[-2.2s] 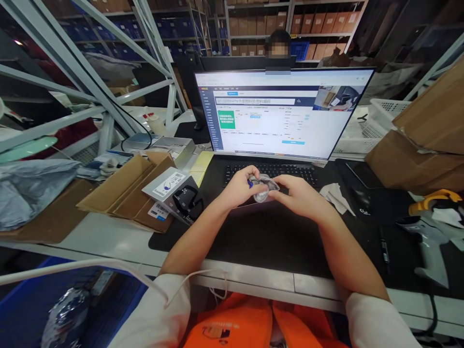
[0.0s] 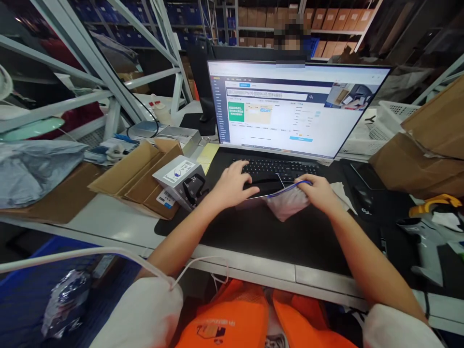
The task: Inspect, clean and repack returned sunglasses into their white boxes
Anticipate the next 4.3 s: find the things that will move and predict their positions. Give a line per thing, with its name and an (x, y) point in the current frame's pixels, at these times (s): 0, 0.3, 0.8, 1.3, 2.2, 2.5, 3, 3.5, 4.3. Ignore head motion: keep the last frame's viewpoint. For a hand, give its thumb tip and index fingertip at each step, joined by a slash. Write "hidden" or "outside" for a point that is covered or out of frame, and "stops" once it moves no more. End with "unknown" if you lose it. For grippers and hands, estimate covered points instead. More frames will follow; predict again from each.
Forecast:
grey drawstring pouch: (288, 202) (300, 206) (329, 190) (332, 200) (306, 225) (297, 224) (289, 224) (288, 222) (295, 225)
black glasses case: (262, 186) (263, 183) (288, 213) (295, 235) (285, 226) (289, 229) (289, 230) (289, 232) (297, 231)
left hand: (256, 187)/(250, 185) (257, 192)/(251, 189) (273, 229)/(266, 229) (273, 225)/(281, 219) (273, 213)/(273, 207) (276, 214)/(275, 207) (277, 215)/(275, 207) (269, 220)/(286, 212) (286, 215)/(294, 215)
right hand: (294, 184)/(293, 184) (315, 198)/(314, 193) (353, 190)/(355, 186) (371, 205)/(371, 195) (332, 239)/(325, 235) (313, 224)/(309, 220) (309, 226)/(297, 219) (316, 224)/(298, 206) (317, 227)/(318, 233)

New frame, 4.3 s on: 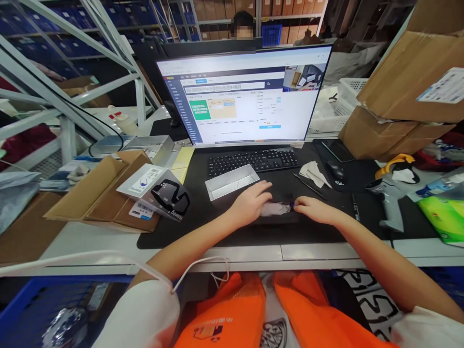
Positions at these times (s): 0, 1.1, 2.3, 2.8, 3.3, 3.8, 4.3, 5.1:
black glasses case: (277, 214) (271, 209) (270, 211) (269, 209) (261, 215) (272, 222) (275, 215) (267, 213)
left hand: (263, 201)/(272, 200) (277, 222)/(271, 213) (267, 223)/(272, 213) (247, 214)/(253, 213) (248, 207)/(242, 221) (276, 203)/(275, 208) (274, 233)/(271, 206) (254, 227)/(261, 212)
right hand: (295, 206)/(297, 211) (273, 205)/(270, 207) (270, 224)/(263, 191) (280, 218)/(272, 188) (275, 221)/(266, 204) (265, 215)/(261, 207) (277, 206)/(285, 212) (265, 191)/(266, 195)

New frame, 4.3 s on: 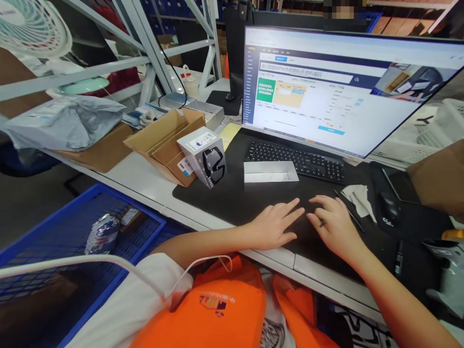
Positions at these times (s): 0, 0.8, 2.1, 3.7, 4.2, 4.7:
black glasses case: (304, 222) (301, 217) (273, 164) (291, 180) (337, 196) hidden
white inner box tray: (270, 172) (270, 172) (273, 180) (278, 182) (313, 202) (306, 206)
white box sleeve with sunglasses print: (204, 157) (204, 157) (204, 157) (215, 154) (253, 151) (276, 178)
left hand: (297, 239)/(304, 212) (284, 225)/(297, 214) (261, 170)/(249, 151) (219, 163)/(215, 149) (218, 127)/(228, 128) (257, 128)/(266, 135)
right hand: (311, 215)/(316, 224) (308, 195)/(304, 200) (294, 147)/(286, 152) (284, 199)/(295, 171) (315, 219)/(337, 187) (307, 209)/(316, 188)

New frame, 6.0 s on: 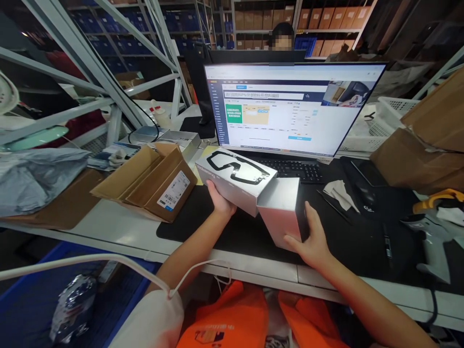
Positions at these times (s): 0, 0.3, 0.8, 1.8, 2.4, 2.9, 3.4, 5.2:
black glasses case: (302, 215) (301, 212) (285, 221) hidden hidden hidden hidden hidden
white inner box tray: (281, 212) (287, 212) (279, 230) hidden hidden hidden hidden hidden
white box sleeve with sunglasses print: (236, 179) (240, 183) (237, 189) (260, 197) (285, 196) (288, 205) (282, 195) (287, 203)
grey barcode scanner: (434, 246) (434, 246) (434, 246) (434, 246) (434, 246) (434, 246) hidden outside
right hand: (284, 233)/(306, 200) (285, 232)/(304, 199) (275, 239)/(280, 208) (309, 199)/(297, 186) (350, 180)/(359, 176) (354, 187)/(360, 183) (356, 187)/(361, 186) outside/(444, 245)

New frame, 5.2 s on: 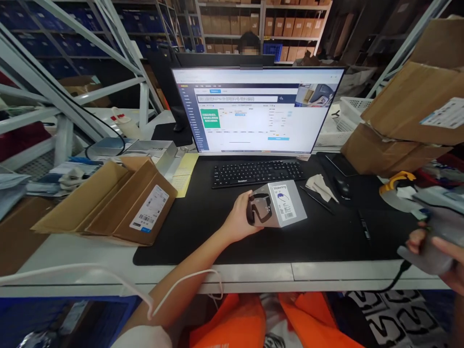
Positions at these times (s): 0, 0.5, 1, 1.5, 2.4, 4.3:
white box sleeve with sunglasses print: (276, 205) (280, 209) (261, 196) (258, 194) stops
grey barcode scanner: (435, 240) (388, 247) (392, 223) (391, 221) (387, 216) (387, 216)
yellow sticker sheet: (184, 173) (184, 173) (184, 173) (184, 173) (184, 173) (173, 151)
left hand: (262, 229)/(252, 191) (263, 228)/(254, 193) (256, 225)/(246, 187) (256, 223)/(248, 188) (254, 222)/(249, 196) (177, 148)/(171, 146)
right hand: (427, 231)/(409, 224) (385, 289)/(372, 274) (392, 215)/(395, 219) (332, 179)/(334, 176) (338, 184)/(341, 180) (337, 182)/(340, 179)

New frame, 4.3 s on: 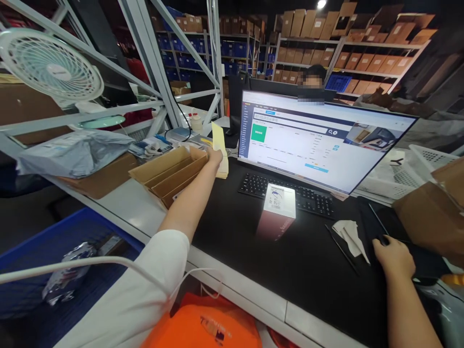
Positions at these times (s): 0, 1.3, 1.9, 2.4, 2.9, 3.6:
black computer mouse: (386, 245) hidden hidden hidden (359, 240) (359, 240)
yellow sticker sheet: (220, 150) (248, 162) (250, 163) (232, 162) (230, 161) (220, 173)
left hand: (223, 148)/(219, 145) (257, 176)/(260, 165) (255, 173)/(259, 164) (236, 159)/(236, 154) (231, 161)/(230, 157) (229, 163)/(224, 161)
right hand: (375, 236)/(381, 234) (265, 167)/(271, 175) (279, 169)/(281, 177) (291, 199)/(293, 207) (286, 220)/(286, 201) (286, 221)/(292, 205)

